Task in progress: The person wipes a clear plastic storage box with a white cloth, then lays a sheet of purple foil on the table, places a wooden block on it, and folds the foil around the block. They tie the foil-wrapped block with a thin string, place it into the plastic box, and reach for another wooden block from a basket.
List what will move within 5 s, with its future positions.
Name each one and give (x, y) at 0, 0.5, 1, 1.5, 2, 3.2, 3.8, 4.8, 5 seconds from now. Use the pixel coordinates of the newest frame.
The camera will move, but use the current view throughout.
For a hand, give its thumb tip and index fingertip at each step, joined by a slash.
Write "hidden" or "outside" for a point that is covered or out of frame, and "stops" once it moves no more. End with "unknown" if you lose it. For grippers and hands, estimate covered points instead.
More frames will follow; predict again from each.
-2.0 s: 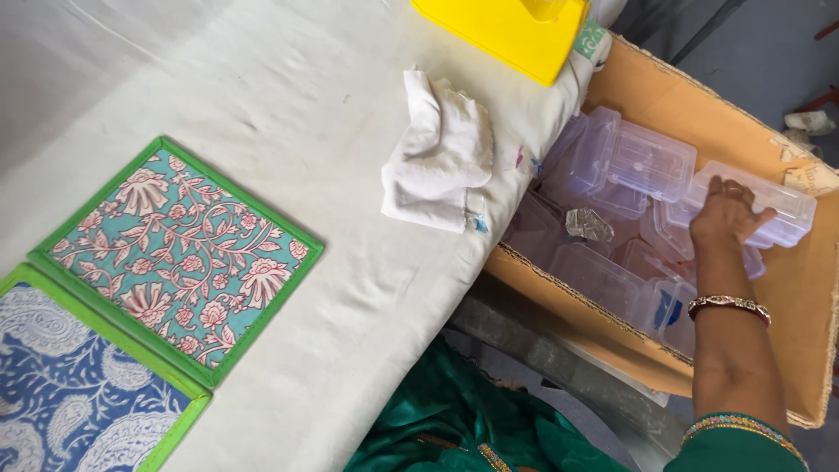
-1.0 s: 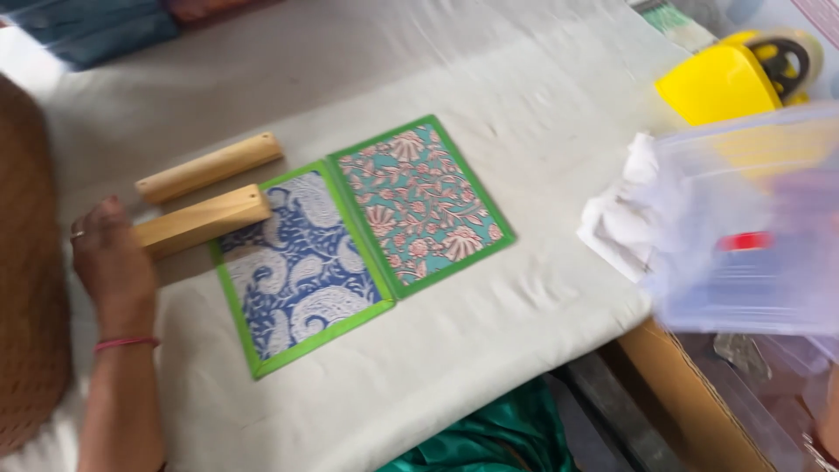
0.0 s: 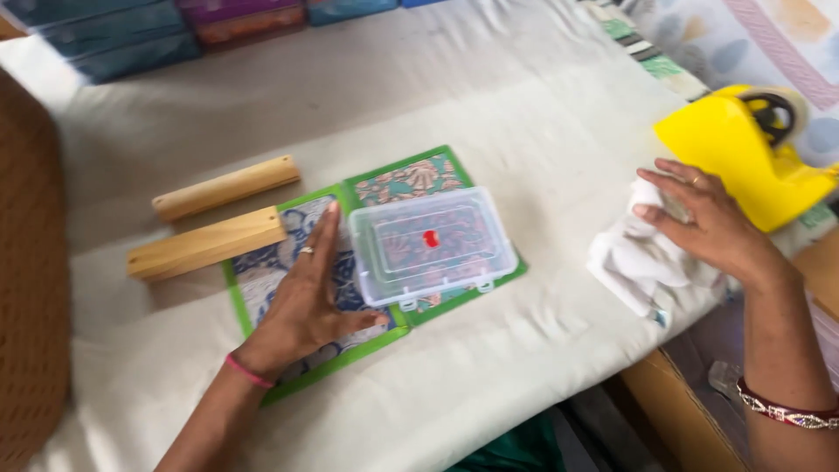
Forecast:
clear plastic box with red sticker: (431, 245) (440, 243) (409, 208) (419, 200) (402, 215) (409, 210) (420, 207) (400, 193) (400, 193)
white cloth: (649, 256) (630, 255) (456, 145) (353, 207) (419, 151) (436, 147) (450, 143) (449, 122) (447, 124)
left hand: (388, 331)/(340, 205) (402, 317)/(359, 194) (398, 282)/(314, 176) (395, 282)/(301, 180) (397, 282)/(305, 181) (396, 281)/(312, 180) (408, 286)/(360, 178) (379, 214)/(338, 194) (382, 214)/(341, 199)
right hand: (632, 219)/(633, 181) (609, 277)/(613, 221) (462, 163)/(458, 116) (370, 244)/(340, 201) (417, 181)/(410, 146) (433, 177)/(429, 146) (449, 142)/(454, 144) (449, 188)/(442, 107) (451, 192)/(439, 113)

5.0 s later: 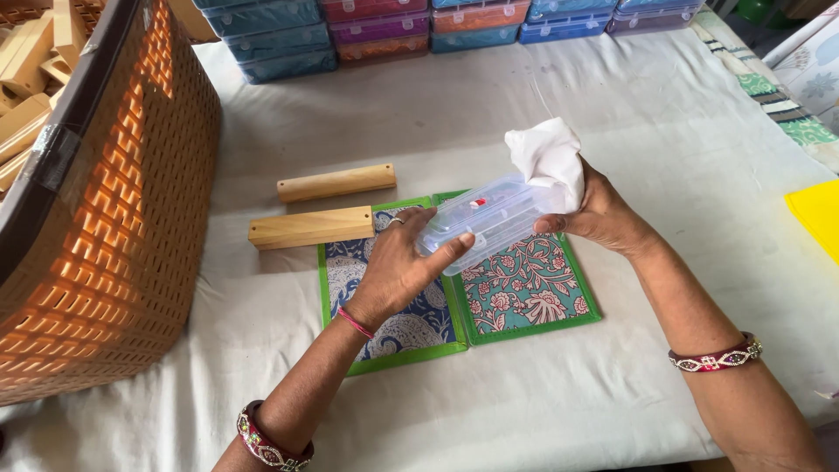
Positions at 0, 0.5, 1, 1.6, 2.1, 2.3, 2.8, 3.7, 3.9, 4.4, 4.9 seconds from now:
clear plastic box with red sticker: (488, 222) (491, 222) (493, 226) (494, 221) (494, 229) (486, 230) (484, 237) (509, 245) (499, 248) (493, 244) (491, 254)
white cloth: (548, 163) (545, 173) (541, 179) (578, 145) (563, 167) (532, 257) (476, 160) (444, 226) (514, 162) (492, 258) (512, 178)
left hand: (467, 240)/(430, 216) (487, 270)/(448, 212) (484, 242)/(450, 219) (454, 196)/(429, 197) (430, 183)/(436, 187) (409, 177)/(428, 181) (382, 187)/(432, 170) (398, 196)/(451, 182) (404, 200)/(456, 183) (412, 207)/(449, 182) (393, 198)/(450, 179)
right hand: (539, 231)/(542, 150) (534, 233)/(537, 161) (533, 239)/(531, 165) (566, 207)/(566, 143) (575, 199)/(573, 165) (553, 258)/(535, 226) (466, 207)/(476, 144) (473, 237)/(452, 213) (520, 185)/(510, 146) (495, 241)/(482, 212) (524, 192)/(514, 164)

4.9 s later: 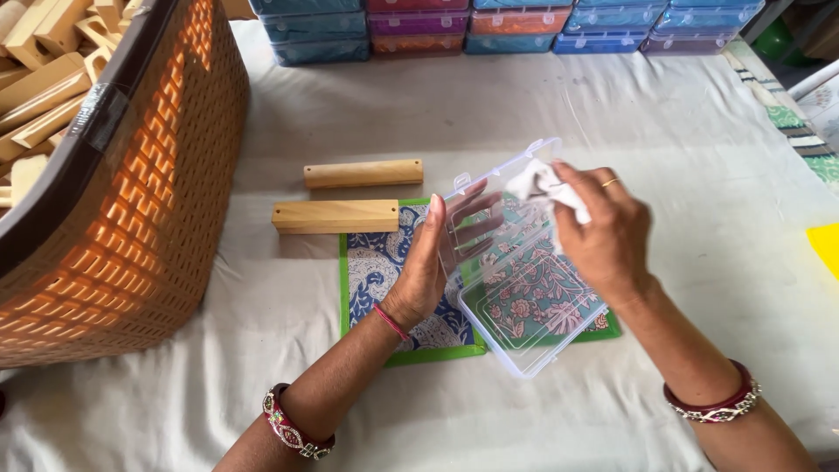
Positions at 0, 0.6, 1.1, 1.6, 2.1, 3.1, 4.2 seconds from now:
clear plastic box with red sticker: (522, 262) (537, 263) (523, 264) (511, 255) (519, 236) (552, 220) (508, 206)
white cloth: (545, 187) (562, 177) (505, 209) (485, 247) (550, 195) hidden (513, 230)
left hand: (430, 198)/(483, 183) (457, 215)/(497, 201) (464, 218)/(489, 188) (459, 217)/(479, 175) (485, 235)/(481, 224) (505, 252)/(512, 204) (479, 230)/(483, 188)
right hand: (556, 203)/(550, 174) (572, 192)/(556, 155) (530, 226)/(517, 190) (508, 259)/(494, 239) (557, 202)/(556, 173) (521, 219)/(534, 210) (509, 240)/(507, 207)

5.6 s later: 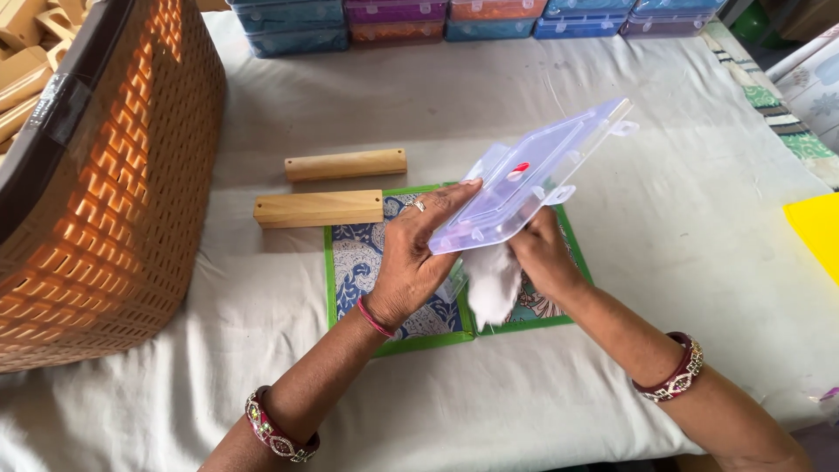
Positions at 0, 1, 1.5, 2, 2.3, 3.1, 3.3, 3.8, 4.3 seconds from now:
clear plastic box with red sticker: (515, 197) (532, 219) (430, 157) (396, 151) (433, 160) (478, 198) (486, 207) (538, 220) (500, 177)
white cloth: (492, 279) (512, 240) (523, 219) (483, 248) (523, 222) (573, 189) (555, 212) (511, 266) (570, 201)
left hand: (478, 231)/(477, 186) (489, 235)/(488, 187) (402, 183)/(406, 157) (365, 178)/(369, 157) (386, 186)/(391, 164) (434, 195)/(451, 175) (445, 203)/(463, 185) (475, 228)/(476, 197) (453, 205)/(425, 160)
right hand: (496, 225)/(487, 211) (497, 238)/(503, 212) (517, 224)/(502, 203) (490, 239)/(485, 216) (521, 211)/(519, 191) (589, 171)/(547, 152) (576, 168)/(540, 146) (560, 198)/(537, 172) (623, 154)/(606, 126)

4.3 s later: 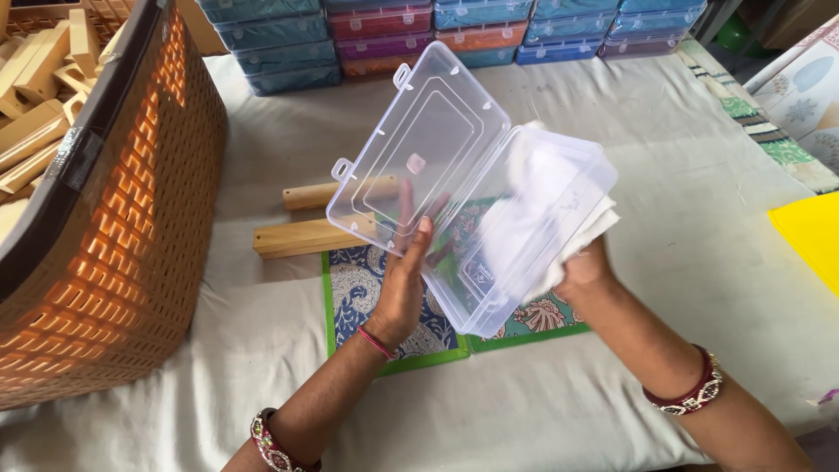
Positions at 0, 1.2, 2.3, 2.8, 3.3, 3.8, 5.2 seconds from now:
clear plastic box with red sticker: (475, 197) (460, 223) (478, 215) (474, 215) (470, 227) (464, 200) (504, 275)
white cloth: (544, 216) (502, 221) (461, 267) (538, 178) (501, 200) (481, 264) (459, 242)
left hand: (430, 225)/(405, 184) (444, 253)/(458, 252) (418, 237)/(458, 236) (431, 237)/(475, 244) (443, 251)/(475, 257) (418, 232)/(452, 234) (448, 264)/(422, 216)
right hand: (588, 170)/(572, 144) (515, 228)/(523, 199) (445, 308)/(426, 305) (534, 205)/(533, 190) (505, 222)/(501, 199) (499, 284)/(481, 286) (471, 274)/(443, 255)

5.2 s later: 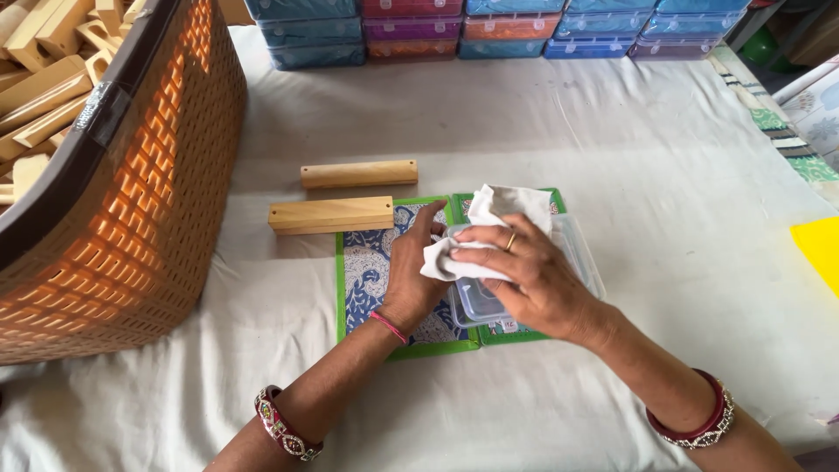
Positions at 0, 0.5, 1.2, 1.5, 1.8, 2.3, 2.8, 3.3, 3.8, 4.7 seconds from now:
clear plastic box with red sticker: (524, 273) (505, 269) (539, 289) (531, 284) (522, 277) (519, 272) (497, 256) (517, 258) (505, 254) (506, 265)
white cloth: (482, 236) (505, 207) (500, 224) (528, 223) (509, 203) (469, 271) (534, 268) (643, 231) (553, 214) (522, 216)
left hand: (468, 257)/(445, 207) (469, 239)/(434, 189) (477, 264)/(450, 179) (469, 254)/(439, 176) (466, 246)/(446, 192) (458, 245)/(442, 190) (462, 244)/(460, 214) (461, 243)/(460, 214) (448, 234)/(447, 205) (467, 248)/(464, 204)
right hand: (492, 269)/(466, 248) (510, 233)/(494, 209) (511, 242)/(486, 225) (549, 230)/(526, 217) (535, 224)/(514, 204) (499, 311)/(455, 321) (556, 308)/(527, 320) (645, 238)/(630, 219) (556, 224)/(552, 200) (515, 245)/(507, 213)

